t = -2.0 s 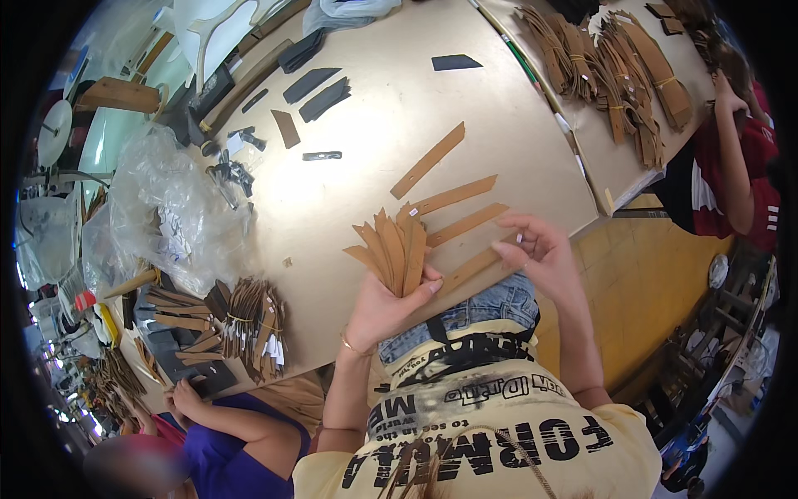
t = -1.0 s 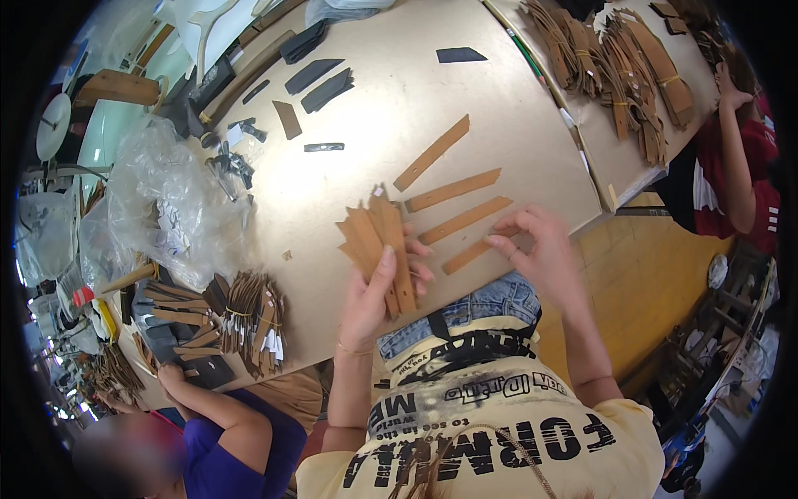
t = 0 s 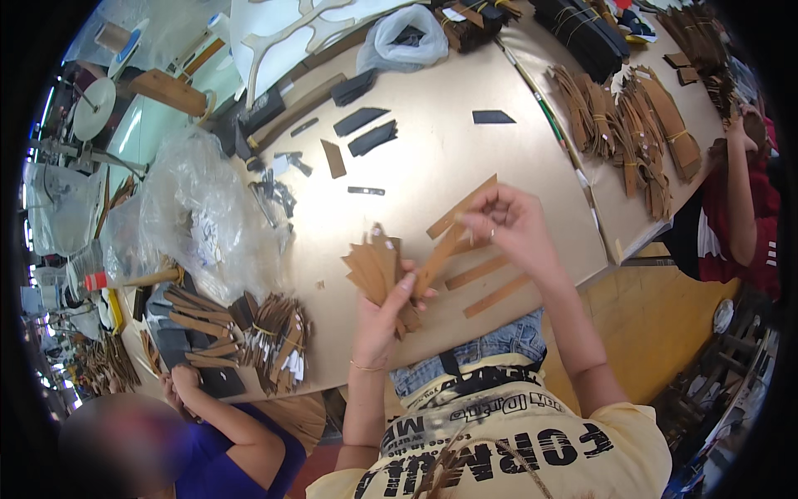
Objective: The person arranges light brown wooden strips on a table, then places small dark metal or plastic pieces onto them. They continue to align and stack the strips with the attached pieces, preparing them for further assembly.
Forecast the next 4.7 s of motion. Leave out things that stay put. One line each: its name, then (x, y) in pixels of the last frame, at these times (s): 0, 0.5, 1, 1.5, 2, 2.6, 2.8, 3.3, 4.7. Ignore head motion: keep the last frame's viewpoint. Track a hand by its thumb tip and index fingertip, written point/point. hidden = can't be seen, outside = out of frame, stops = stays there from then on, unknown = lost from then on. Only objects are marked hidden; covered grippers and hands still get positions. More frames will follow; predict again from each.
fanned bunch of light brown strips: (380, 274) (361, 239) (414, 213) (389, 213) (388, 206) (366, 208) (399, 206) (415, 215) (382, 249)
light brown strip: (439, 258) (457, 211) stops
light brown strip: hidden hidden hidden hidden (424, 196) (456, 213) hidden hidden (450, 195)
light brown strip: hidden hidden hidden hidden hidden hidden hidden (432, 216) (493, 287)
left hand: (407, 277)/(405, 263) (387, 238)/(389, 226) (419, 210)/(445, 201) (410, 219)/(423, 218) (404, 213)/(402, 194) (350, 201)/(386, 190) (387, 209)/(424, 213) (404, 210)/(446, 215) (374, 248)/(394, 224)
right hand: (462, 217)/(467, 209) (470, 176)/(476, 148) (474, 193)/(470, 176) (433, 180)/(431, 173) (424, 182)/(420, 181) (467, 169)/(461, 155) (427, 188)/(426, 159) (444, 205)/(430, 188) (530, 271)/(531, 253)

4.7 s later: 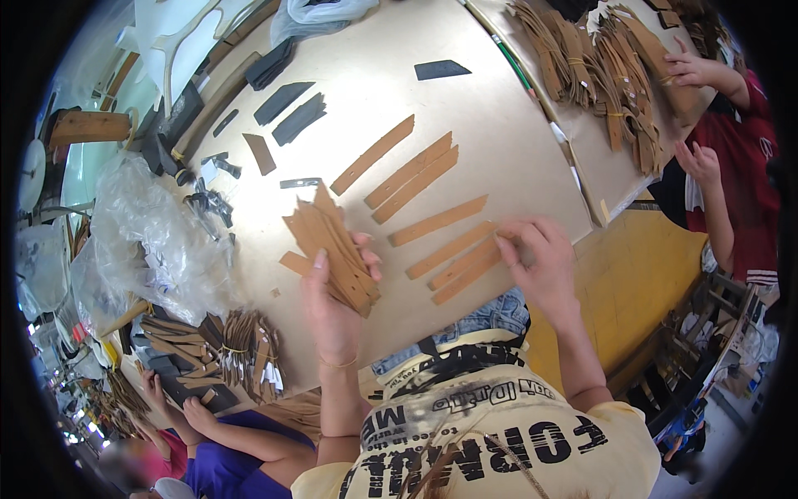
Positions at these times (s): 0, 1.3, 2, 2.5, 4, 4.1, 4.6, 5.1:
fanned bunch of light brown strips: (329, 247) (328, 241) (394, 235) (402, 242) (344, 247) (376, 248) (397, 242) (295, 274)
left hand: (317, 251)/(339, 214) (314, 243)/(341, 207) (384, 241)/(431, 235) (405, 250)/(438, 251) (324, 250)/(365, 217) (352, 247)/(401, 222) (415, 268)/(431, 251) (305, 259)/(300, 235)
right hand: (505, 243)/(504, 223) (463, 231)/(447, 219) (430, 225)/(433, 189) (433, 231)/(428, 213) (412, 257)/(417, 217) (443, 237)/(440, 212) (425, 246)/(432, 232) (451, 208)/(458, 187)

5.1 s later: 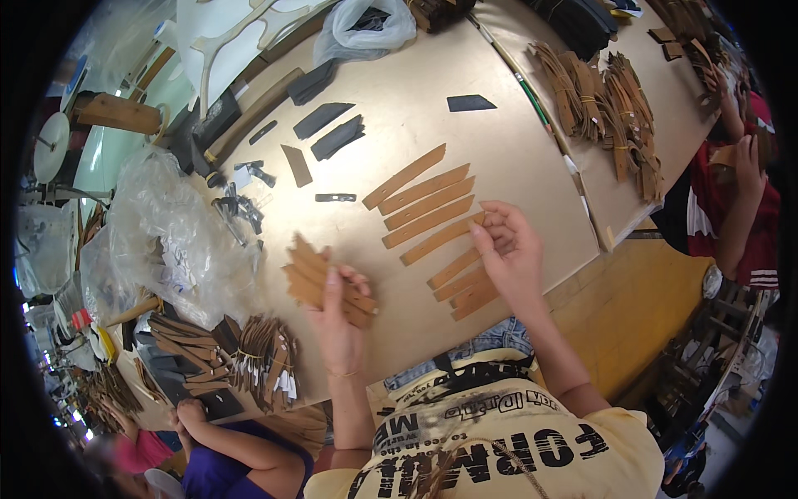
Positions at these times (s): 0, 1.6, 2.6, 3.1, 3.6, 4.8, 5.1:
fanned bunch of light brown strips: (322, 284) (374, 279) (383, 281) (385, 280) (386, 284) (364, 287) (337, 288)
left hand: (335, 270)/(329, 247) (386, 279)/(404, 272) (402, 283)/(411, 276) (406, 284)/(419, 278) (404, 284)/(419, 276) (396, 291)/(393, 274) (366, 283)/(362, 263)
right hand: (473, 231)/(479, 211) (515, 313)/(520, 300) (494, 317)/(493, 293) (488, 319)/(490, 286) (485, 312)/(489, 272) (477, 252)/(478, 232) (476, 245)/(474, 225)

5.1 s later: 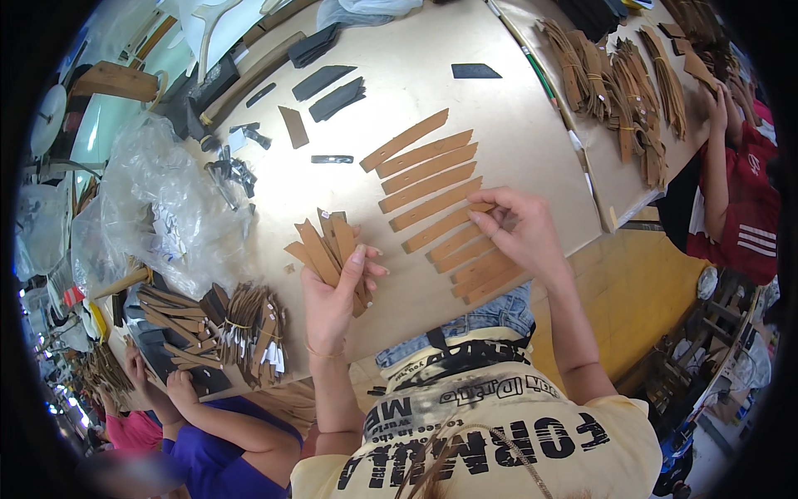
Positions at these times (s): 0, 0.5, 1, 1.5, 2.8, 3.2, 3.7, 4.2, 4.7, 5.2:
fanned bunch of light brown strips: (329, 254) (333, 252) (289, 255) (293, 245) (399, 213) (307, 238) (302, 240) (298, 251) stops
light brown strip: (443, 227) (432, 227) (393, 124) (403, 138) (403, 138) (403, 138) hidden hidden hidden hidden
light brown strip: hidden hidden hidden hidden (450, 253) (451, 241) (428, 224) stops
left hand: (360, 249)/(357, 229) (360, 246)/(360, 228) (301, 240)/(299, 222) (301, 231)/(299, 210) (422, 231)/(397, 211) (351, 240)/(319, 218) (345, 238)/(319, 223) (336, 246)/(312, 234) stops
right hand: (477, 215)/(475, 195) (469, 225)/(467, 210) (422, 108)/(424, 92) (446, 249)/(436, 236) (486, 260)/(484, 248) (492, 231)/(493, 221) (402, 209)/(384, 157) (392, 181)/(372, 133) (386, 204)/(382, 138) (384, 201)/(378, 135)

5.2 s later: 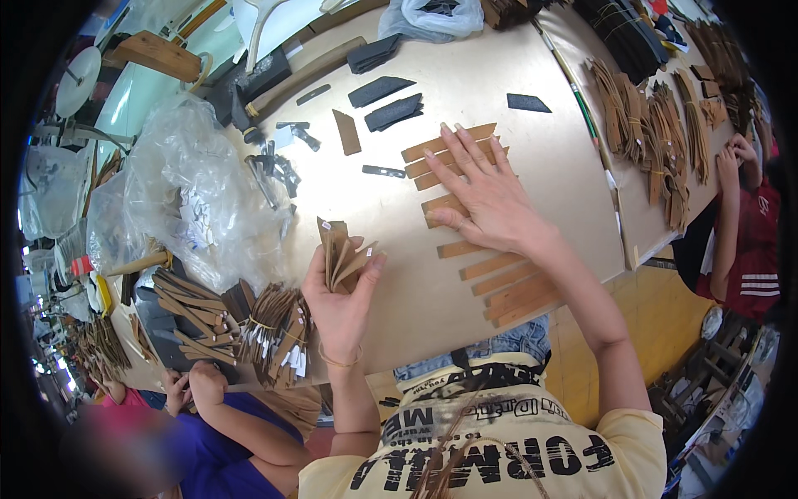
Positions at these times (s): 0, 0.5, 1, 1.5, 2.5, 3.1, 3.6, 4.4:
fanned bunch of light brown strips: (342, 257) (349, 253) (355, 264) (367, 257) (442, 275) (368, 265) (349, 263) (344, 262)
light brown strip: hidden hidden hidden hidden (477, 279) (481, 237) (440, 267) (478, 236)
left hand: (379, 255)/(356, 240) (395, 258)/(381, 246) (400, 271)/(388, 257) (398, 257)/(402, 248) (470, 280)/(476, 269) (397, 270)/(394, 253) (367, 261)/(371, 248) (354, 256)/(361, 240)
right hand: (429, 219)/(429, 153) (457, 260)/(454, 198) (460, 255)/(451, 193) (443, 318)/(466, 253) (479, 274)/(491, 259) (515, 240)/(528, 200) (473, 299)/(461, 284) (524, 233)/(522, 196)

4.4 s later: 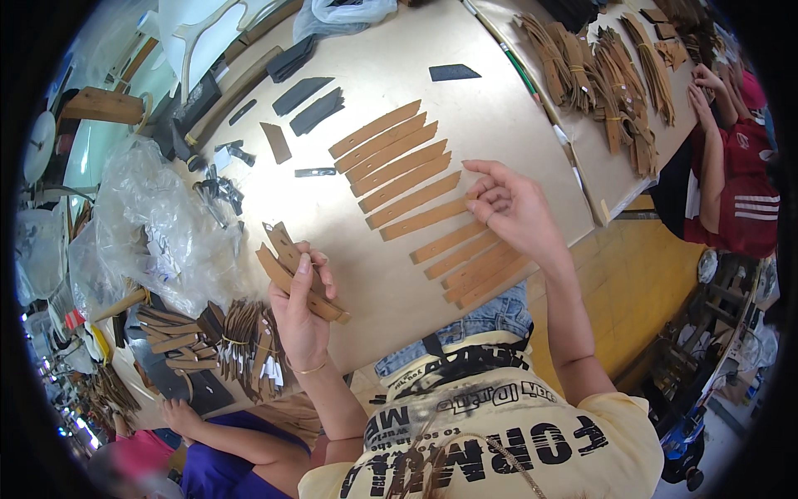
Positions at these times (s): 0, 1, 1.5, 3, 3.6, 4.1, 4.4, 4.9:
fanned bunch of light brown strips: (292, 268) (395, 261) (369, 261) (328, 272) (255, 222) (288, 235) (334, 194) (363, 186)
light brown strip: hidden (436, 268) (456, 233) (402, 254) (341, 126) (371, 117) (359, 111) (359, 111)
left hand: (300, 260)/(305, 244) (426, 267)/(429, 252) (401, 260)/(398, 246) (361, 259)/(357, 253) (250, 202)/(270, 187) (264, 226)/(294, 198) (313, 190)/(357, 157) (345, 202)/(387, 156)
right hand: (474, 206)/(465, 169) (447, 246)/(451, 236) (484, 207)/(475, 187) (464, 262)/(448, 241) (384, 98)/(379, 96) (410, 89)/(408, 77) (414, 115)/(410, 105) (385, 212)/(387, 175)

